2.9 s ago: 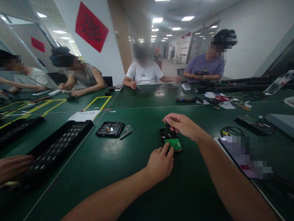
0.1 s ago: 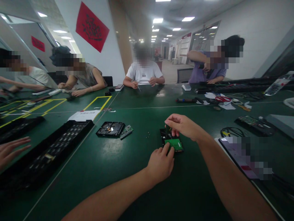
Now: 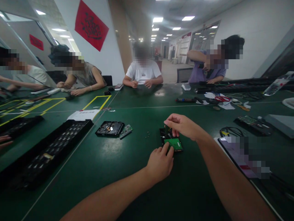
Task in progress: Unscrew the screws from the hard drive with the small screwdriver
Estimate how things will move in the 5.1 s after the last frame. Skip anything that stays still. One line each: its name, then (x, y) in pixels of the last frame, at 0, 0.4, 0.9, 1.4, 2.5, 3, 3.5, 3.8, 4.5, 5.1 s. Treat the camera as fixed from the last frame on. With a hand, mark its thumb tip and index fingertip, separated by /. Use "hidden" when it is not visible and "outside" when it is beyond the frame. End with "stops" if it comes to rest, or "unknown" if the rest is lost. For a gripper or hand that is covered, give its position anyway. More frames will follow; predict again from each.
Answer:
right hand: (164, 123)/(167, 125) (165, 121)/(166, 125) (166, 122)/(163, 122) (165, 122)/(166, 122) (166, 121)/(167, 120) (166, 121)/(167, 121) (166, 121)/(167, 121) (166, 121)/(164, 123) (165, 123)/(164, 123) (167, 122)/(162, 120)

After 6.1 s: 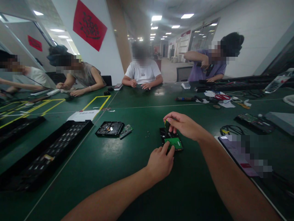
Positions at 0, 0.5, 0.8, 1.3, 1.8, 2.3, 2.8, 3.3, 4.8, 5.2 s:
right hand: (167, 119)/(164, 120) (166, 122)/(164, 122) (166, 121)/(163, 122) (164, 124)/(166, 123) (165, 120)/(166, 123) stops

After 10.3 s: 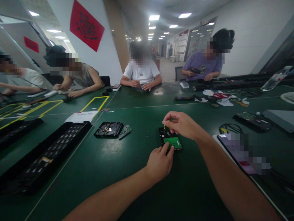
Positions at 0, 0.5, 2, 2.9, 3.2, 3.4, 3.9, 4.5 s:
small yellow and black screwdriver: (164, 126) (166, 125) (165, 124) (165, 126) (168, 124) (169, 124) (175, 119) (172, 120)
left hand: (171, 157)/(174, 146) (172, 158)/(174, 146) (164, 151)/(167, 148) (179, 148)/(173, 144) (174, 153)/(171, 145) (170, 155)/(172, 145) (156, 145)/(166, 139) (178, 149)/(172, 136)
right hand: (163, 122)/(165, 123) (164, 120)/(165, 119) (163, 122)/(166, 120) (163, 123)/(168, 122) (165, 123)/(169, 121) (168, 123)/(170, 121) (175, 118)/(170, 116) (172, 114)/(169, 114)

